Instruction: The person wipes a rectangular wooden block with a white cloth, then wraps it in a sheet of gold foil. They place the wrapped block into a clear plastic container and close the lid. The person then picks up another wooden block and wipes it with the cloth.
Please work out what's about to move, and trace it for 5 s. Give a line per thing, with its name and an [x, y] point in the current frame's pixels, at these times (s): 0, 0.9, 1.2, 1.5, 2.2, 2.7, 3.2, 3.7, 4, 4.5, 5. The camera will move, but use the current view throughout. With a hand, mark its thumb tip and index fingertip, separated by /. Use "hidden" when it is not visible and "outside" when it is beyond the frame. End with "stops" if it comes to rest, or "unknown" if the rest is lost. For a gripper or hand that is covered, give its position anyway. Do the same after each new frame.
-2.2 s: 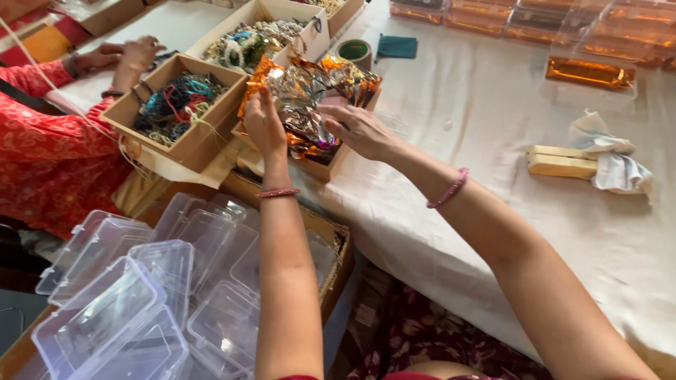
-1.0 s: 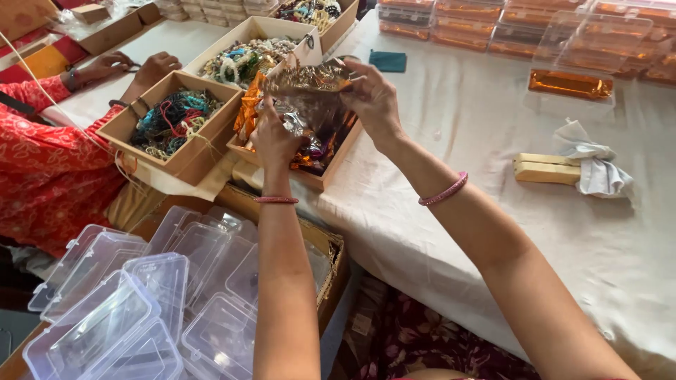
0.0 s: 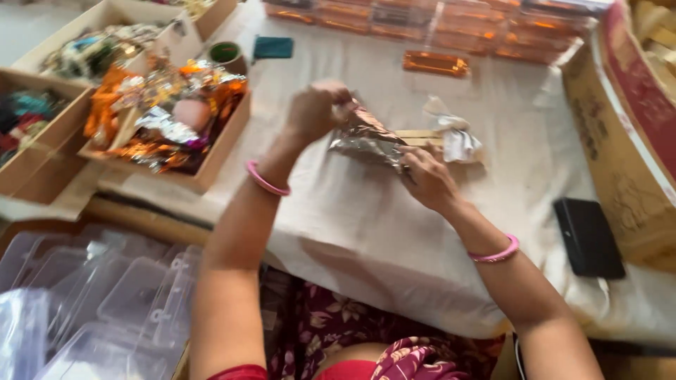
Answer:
copper and silver foil sheet: [367, 137] [392, 140] [395, 130] [413, 144] [419, 127] [419, 127] [420, 130] [422, 131] [422, 137] stops
bundle of pale wooden blocks: [418, 140] [446, 141] [464, 131] [431, 129] [417, 145] [422, 154] [427, 154] [433, 149] [431, 151] [436, 143] hidden
left hand: [356, 104]/[348, 104] [407, 171]/[395, 118] [420, 172]/[412, 122] [439, 185]/[433, 146] [407, 169]/[410, 139] [403, 173]/[406, 149] [414, 174]/[415, 150] [413, 168]/[406, 156] [413, 155]/[403, 150] [411, 176]/[412, 141] [414, 170]/[411, 145]
right hand: [401, 171]/[404, 163] [437, 157]/[452, 121] [450, 150]/[472, 133] [421, 155]/[437, 135] [417, 169]/[433, 139] [427, 178]/[433, 172] [430, 169]/[439, 165] [435, 163]/[445, 160] [440, 157]/[449, 158] [434, 165]/[440, 145] [436, 173]/[443, 152]

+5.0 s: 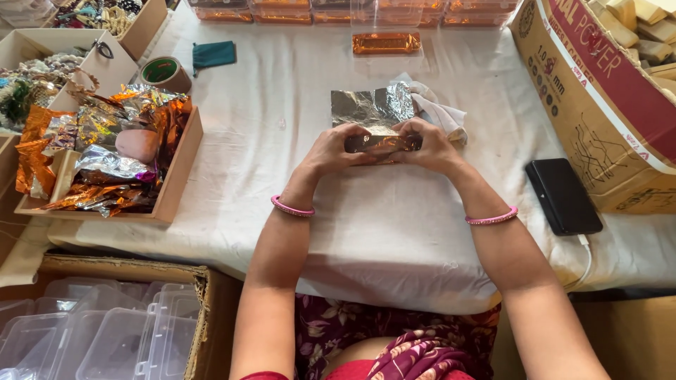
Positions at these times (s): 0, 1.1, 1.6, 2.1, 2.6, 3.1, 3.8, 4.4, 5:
left hand: [372, 160]/[365, 134] [366, 140]/[357, 132] [359, 139]/[352, 137] [382, 168]/[376, 141] [379, 163]/[375, 140] [380, 165]/[376, 143] [377, 174]/[379, 145] [371, 168]/[369, 131] [366, 166]/[359, 136]
right hand: [395, 159]/[398, 136] [374, 156]/[372, 141] [378, 157]/[379, 141] [379, 157]/[381, 133] [393, 137]/[394, 123] [391, 148]/[388, 140] [393, 162]/[388, 144] [390, 142]/[390, 135] [394, 143]/[399, 140]

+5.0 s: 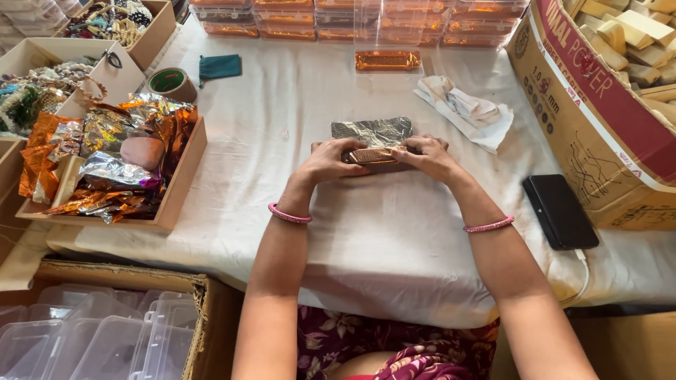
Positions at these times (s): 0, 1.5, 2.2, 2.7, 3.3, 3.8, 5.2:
copper and silver foil sheet: [372, 147] [383, 148] [389, 155] [386, 158] [384, 157] [381, 154] [374, 152]
left hand: [367, 175]/[359, 146] [379, 171]/[379, 140] [383, 172]/[378, 148] [379, 158]/[389, 149] [374, 150]/[371, 146] [365, 148]/[368, 146] [367, 142]/[359, 148]
right hand: [394, 154]/[398, 151] [394, 144]/[400, 146] [384, 130]/[396, 123] [379, 139]/[389, 137] [393, 141]/[394, 141] [388, 146]/[391, 144] [385, 147]/[384, 135]

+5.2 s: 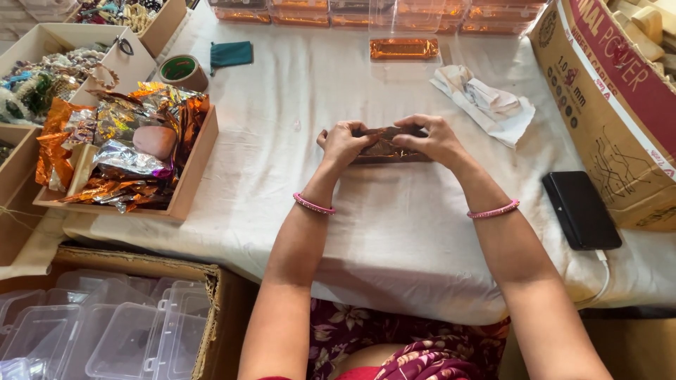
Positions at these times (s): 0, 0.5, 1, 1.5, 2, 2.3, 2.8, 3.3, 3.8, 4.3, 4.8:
copper and silver foil sheet: [387, 146] [382, 148] [379, 142] [384, 138] [391, 138] [399, 139] [347, 69] [373, 79] [398, 108] [400, 126] [395, 125]
clear plastic container with hinged lid: [404, 54] [404, 54] [404, 54] [404, 54] [404, 54] [404, 54] [407, 48] [403, 92] [398, 116] stops
left hand: [380, 135]/[371, 141] [381, 137]/[371, 140] [375, 131]/[369, 133] [387, 148]/[382, 131] [384, 149]/[382, 134] [387, 149]/[385, 135] [343, 94]/[329, 82] [360, 101]/[349, 88] [387, 126]/[382, 111] [390, 131]/[389, 115] [387, 125]/[379, 100]
right hand: [398, 140]/[398, 128] [389, 160]/[389, 138] [388, 151]/[386, 132] [389, 147]/[386, 130] [399, 142]/[407, 125] [430, 115]/[442, 120] [397, 92]/[406, 48] [394, 135]/[392, 105] [422, 119]/[412, 105] [421, 129]/[420, 120] [416, 141]/[419, 116]

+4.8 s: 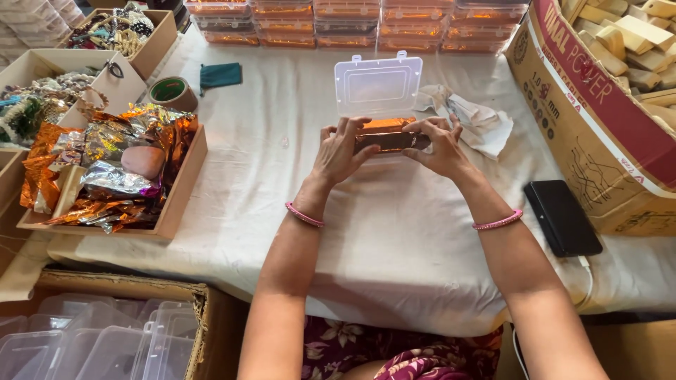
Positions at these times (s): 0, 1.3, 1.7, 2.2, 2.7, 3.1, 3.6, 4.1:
copper and silver foil sheet: [382, 141] [379, 148] [380, 149] [380, 149] [381, 152] [380, 154] [383, 58] [383, 58]
left hand: [374, 142]/[365, 118] [365, 138]/[355, 137] [365, 139]/[354, 137] [365, 138]/[357, 140] [361, 140]/[352, 130] [360, 140]/[354, 144] [362, 140]/[352, 130] [344, 122]/[319, 99]
right hand: [403, 156]/[405, 131] [400, 144]/[406, 139] [400, 143]/[407, 144] [394, 141]/[407, 135] [402, 136]/[403, 121] [399, 139]/[400, 135] [406, 131]/[414, 111] [400, 150]/[406, 121]

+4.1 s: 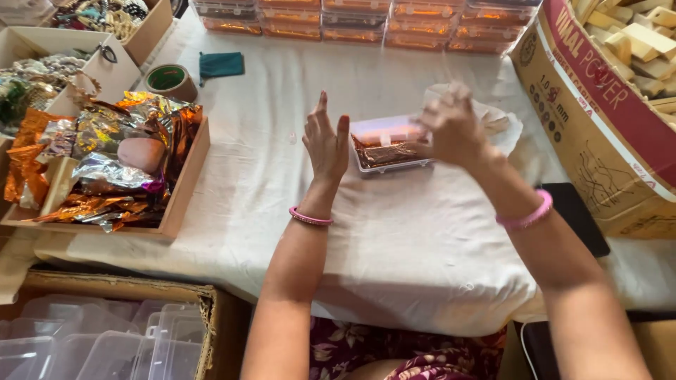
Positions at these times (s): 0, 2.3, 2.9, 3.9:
clear plastic container with hinged lid: [392, 145] [389, 47] stops
left hand: [350, 118]/[323, 93] [362, 155]/[351, 135] stops
right hand: [405, 147]/[412, 118] outside [625, 111]/[616, 102] outside

